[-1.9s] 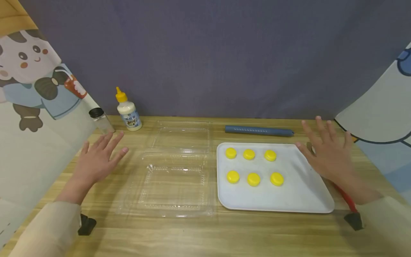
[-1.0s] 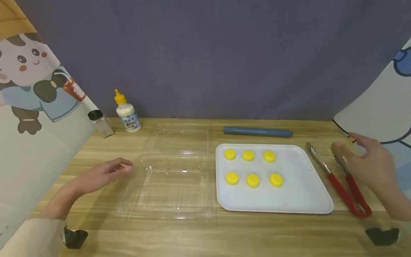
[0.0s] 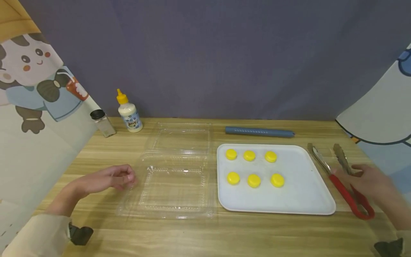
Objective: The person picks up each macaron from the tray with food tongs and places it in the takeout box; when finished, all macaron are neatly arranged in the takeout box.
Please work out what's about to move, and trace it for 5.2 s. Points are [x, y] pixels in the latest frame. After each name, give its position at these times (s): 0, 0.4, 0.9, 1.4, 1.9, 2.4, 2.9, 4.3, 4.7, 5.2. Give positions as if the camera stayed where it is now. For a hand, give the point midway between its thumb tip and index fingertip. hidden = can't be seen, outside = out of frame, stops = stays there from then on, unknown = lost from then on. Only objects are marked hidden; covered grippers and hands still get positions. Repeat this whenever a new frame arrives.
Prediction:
red-handled metal tongs: [343, 178] [343, 178] [342, 177] [342, 168] [339, 155] [335, 154] [328, 159] [321, 182] [320, 185] [316, 183]

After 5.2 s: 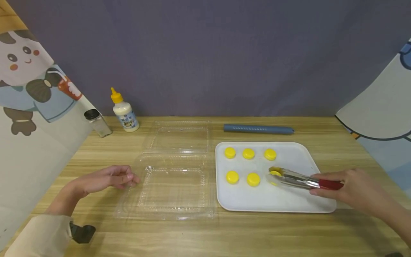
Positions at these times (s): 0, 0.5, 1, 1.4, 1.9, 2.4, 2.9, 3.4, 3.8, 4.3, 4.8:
red-handled metal tongs: [319, 183] [314, 172] [295, 159] [264, 153] [225, 155] [203, 160] [188, 163] [182, 166] [185, 164] [201, 158] [238, 155]
yellow macaron: [275, 176] [270, 166] [251, 157] [221, 154] [187, 161] [169, 167] [156, 171] [153, 173] stops
right hand: [317, 188] [312, 176] [293, 165] [259, 158] [220, 162] [197, 166] [182, 170] [183, 175] [179, 170] [195, 162] [232, 158]

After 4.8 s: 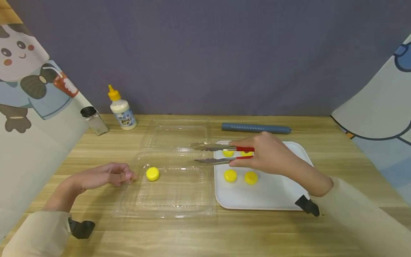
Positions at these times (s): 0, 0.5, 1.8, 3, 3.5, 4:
red-handled metal tongs: [236, 153] [271, 162] [295, 183] [294, 179] [286, 168] [260, 161]
yellow macaron: [252, 178] [252, 178] [251, 178] [251, 173] [242, 164] [217, 158]
right hand: [231, 157] [267, 164] [291, 185] [291, 182] [282, 172] [255, 164]

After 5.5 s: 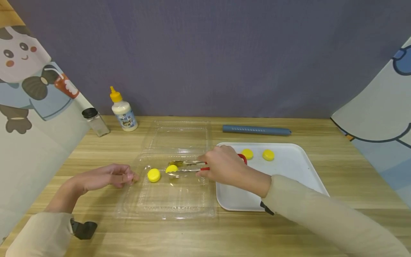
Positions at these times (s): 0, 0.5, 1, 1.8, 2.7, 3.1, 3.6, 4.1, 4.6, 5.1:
red-handled metal tongs: [203, 166] [201, 166] [202, 165] [236, 157] [274, 175] [274, 181] [272, 181] [275, 173] [265, 162] [238, 160]
yellow macaron: [232, 177] [232, 177] [232, 177] [232, 177] [232, 177] [232, 177] [232, 176] [234, 168] [222, 158] [198, 161]
right hand: [198, 171] [197, 171] [196, 170] [231, 160] [270, 178] [270, 184] [267, 184] [271, 177] [260, 163] [233, 164]

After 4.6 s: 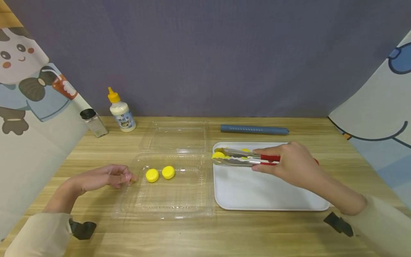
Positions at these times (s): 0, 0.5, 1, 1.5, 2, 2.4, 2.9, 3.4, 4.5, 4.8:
red-handled metal tongs: [261, 161] [235, 159] [218, 163] [215, 163] [215, 162] [222, 159] [249, 155] [280, 147] [302, 151] [306, 154]
yellow macaron: [218, 157] [195, 160] [182, 167] [183, 169] stops
right hand: [256, 162] [230, 163] [213, 167] [210, 167] [210, 167] [216, 162] [244, 156] [277, 148] [300, 150] [303, 154]

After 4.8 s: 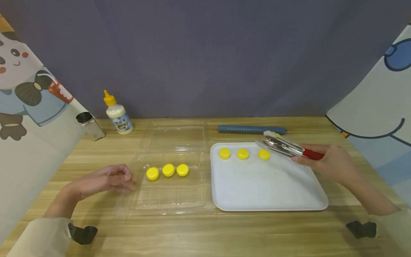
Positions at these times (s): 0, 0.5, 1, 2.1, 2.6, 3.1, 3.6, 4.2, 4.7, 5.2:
red-handled metal tongs: [303, 153] [299, 161] [299, 162] [302, 162] [294, 153] [265, 149] [229, 155] [190, 173] [181, 179] [184, 177]
yellow macaron: [264, 154] [264, 153] [264, 153] [265, 150] [255, 143] [225, 144] [189, 156] [153, 182] [147, 189] [148, 192]
right hand: [300, 154] [296, 161] [296, 163] [299, 162] [290, 154] [262, 152] [222, 158] [185, 178] [174, 185] [177, 182]

